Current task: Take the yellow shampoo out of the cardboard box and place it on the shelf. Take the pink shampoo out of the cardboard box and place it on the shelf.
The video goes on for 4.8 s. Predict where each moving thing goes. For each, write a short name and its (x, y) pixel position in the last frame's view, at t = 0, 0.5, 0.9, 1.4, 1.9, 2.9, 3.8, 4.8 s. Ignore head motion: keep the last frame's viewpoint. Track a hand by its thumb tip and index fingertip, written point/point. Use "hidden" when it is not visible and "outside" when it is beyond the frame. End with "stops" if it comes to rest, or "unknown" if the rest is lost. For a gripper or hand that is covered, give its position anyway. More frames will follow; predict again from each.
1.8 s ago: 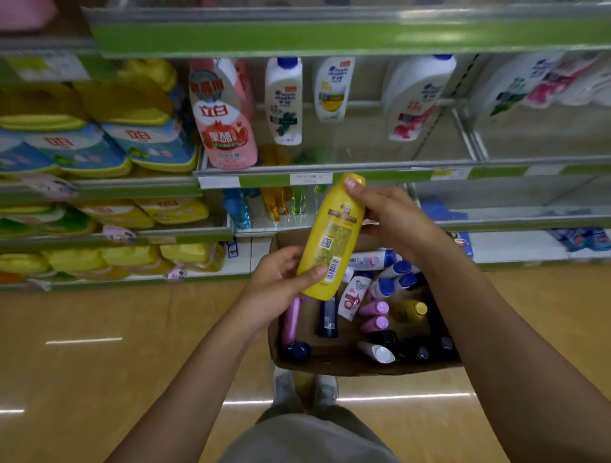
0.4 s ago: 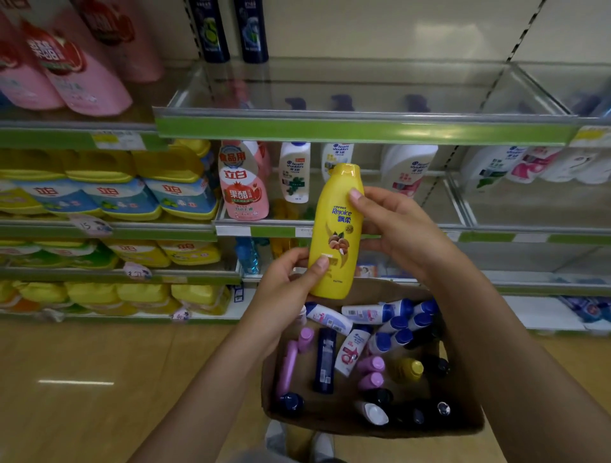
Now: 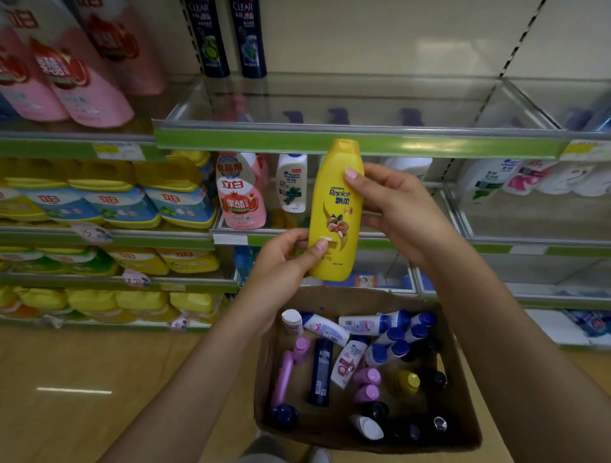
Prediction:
yellow Rejoice shampoo bottle: (337, 211) (312, 107) (300, 37) (293, 46) (293, 32) (295, 25) stops
left hand: (326, 240)/(329, 232) (305, 144)/(308, 133) (292, 77)/(291, 66) (290, 83)/(287, 71) (289, 66)/(287, 57) (284, 62)/(286, 60) (288, 54)/(285, 46) (269, 299)/(269, 288)
right hand: (346, 174)/(334, 173) (327, 73)/(319, 71) (308, 2)/outside (295, 24)/outside (295, 10)/outside (295, 6)/outside (301, 45)/(306, 33) (304, 271)/(303, 260)

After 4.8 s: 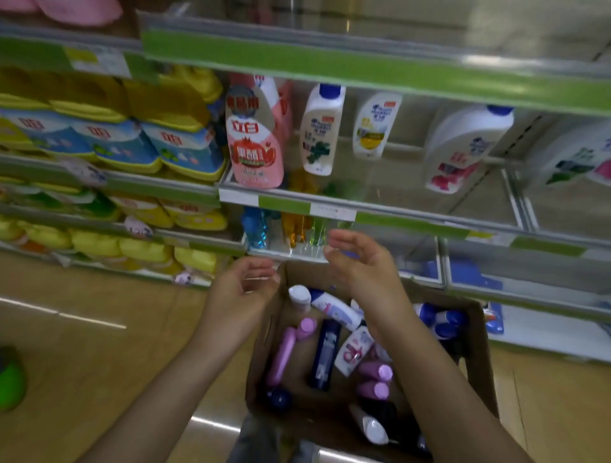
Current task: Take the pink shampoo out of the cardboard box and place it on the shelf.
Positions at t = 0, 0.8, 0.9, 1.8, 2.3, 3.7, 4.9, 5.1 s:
pink Rejoice shampoo bottle: (305, 328) (301, 321) (302, 319) (306, 318) (317, 280) (335, 166) outside outside
left hand: (276, 277)/(276, 263) (262, 332)/(263, 325) (260, 328)/(261, 322) (269, 321)/(273, 313) (312, 306)/(304, 280) (355, 242)/(330, 206) (387, 41)/(391, 26) outside
right hand: (325, 248)/(325, 233) (305, 322)/(309, 305) (306, 321)/(306, 303) (303, 317)/(308, 314) (329, 251)/(330, 259) (314, 123)/(329, 133) outside outside

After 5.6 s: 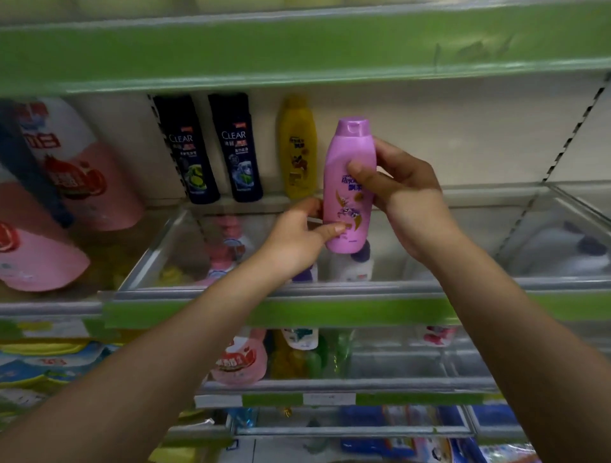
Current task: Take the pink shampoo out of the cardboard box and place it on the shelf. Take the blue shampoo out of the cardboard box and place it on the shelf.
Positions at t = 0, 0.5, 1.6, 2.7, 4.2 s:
pink Rejoice shampoo bottle: (348, 186) (356, 159) (353, 144) (368, 221) (368, 221)
left hand: (343, 220)/(339, 208) (351, 188)/(350, 181) (344, 172)/(338, 170) (345, 419)/(329, 381) outside
right hand: (349, 167)/(350, 139) (357, 143)/(358, 125) (353, 128)/(369, 119) (398, 383)/(395, 362) outside

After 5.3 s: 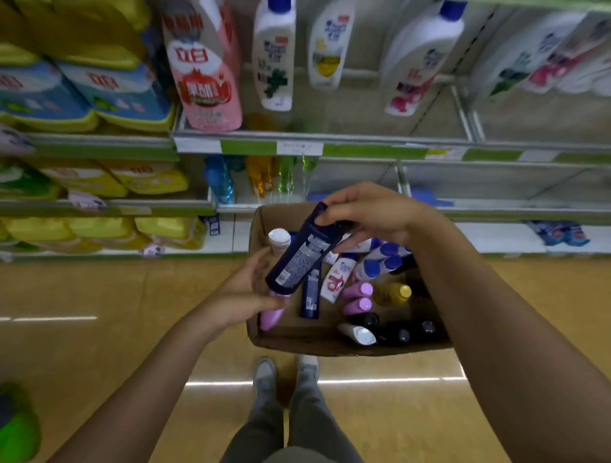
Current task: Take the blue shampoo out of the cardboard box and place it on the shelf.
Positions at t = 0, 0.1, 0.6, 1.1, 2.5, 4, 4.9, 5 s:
dark blue Clear shampoo bottle: (305, 250) (308, 239) (314, 188) (316, 150) (295, 64) outside outside outside
left hand: (292, 302)/(275, 244) (300, 292)/(290, 238) (317, 249)/(313, 208) (339, 210)/(318, 167) (304, 117)/(279, 103) outside outside outside
right hand: (319, 224)/(312, 225) (322, 205)/(316, 212) (325, 81)/(323, 118) (287, 72)/(317, 68) outside outside outside outside

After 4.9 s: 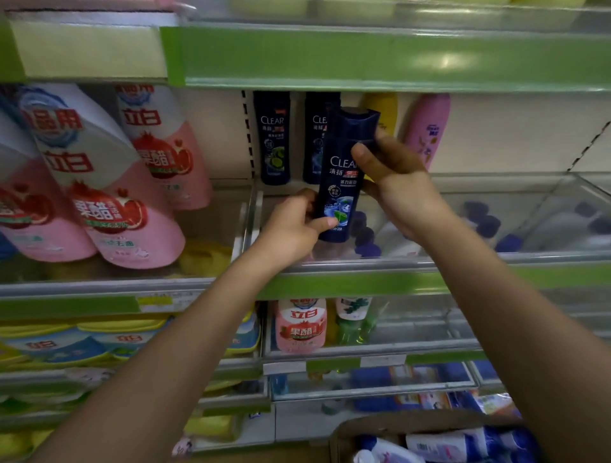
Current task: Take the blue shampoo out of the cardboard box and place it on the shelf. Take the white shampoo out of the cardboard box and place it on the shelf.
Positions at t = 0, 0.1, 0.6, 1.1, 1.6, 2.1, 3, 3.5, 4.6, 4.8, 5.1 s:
dark blue Clear shampoo bottle: (343, 176) (341, 171) (327, 148) (323, 142) (322, 142) (326, 143) stops
left hand: (337, 216)/(331, 201) (336, 212)/(329, 195) (323, 189)/(320, 173) (324, 182)/(316, 168) (320, 182)/(313, 167) (326, 187)/(315, 168) (437, 327)/(407, 296) outside/(450, 453) outside outside outside
right hand: (352, 149)/(347, 133) (347, 149)/(343, 128) (334, 130)/(329, 113) (328, 120)/(325, 105) (328, 122)/(327, 115) (334, 127)/(336, 117) (494, 285)/(471, 240) (529, 434)/(505, 395) outside outside outside

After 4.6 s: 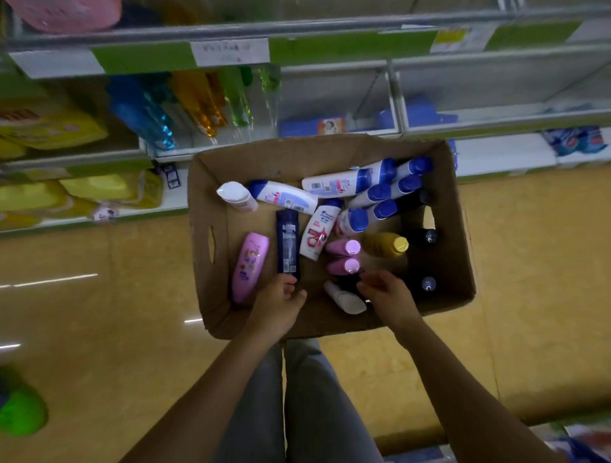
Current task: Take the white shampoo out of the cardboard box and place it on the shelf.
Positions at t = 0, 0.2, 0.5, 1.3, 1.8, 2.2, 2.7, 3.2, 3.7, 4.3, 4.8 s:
white Clear shampoo bottle: (345, 298) (345, 298) (341, 296) (331, 284) (319, 247) (268, 162) hidden hidden hidden hidden hidden
left hand: (304, 290)/(296, 279) (304, 291)/(298, 281) (302, 293)/(297, 283) (298, 291)/(294, 276) (285, 289)/(296, 259) (233, 237)/(245, 205) unknown
right hand: (358, 283)/(357, 277) (354, 287)/(355, 282) (335, 305)/(344, 285) (326, 282)/(330, 277) (370, 203)/(357, 187) (304, 9)/(327, 25) unknown

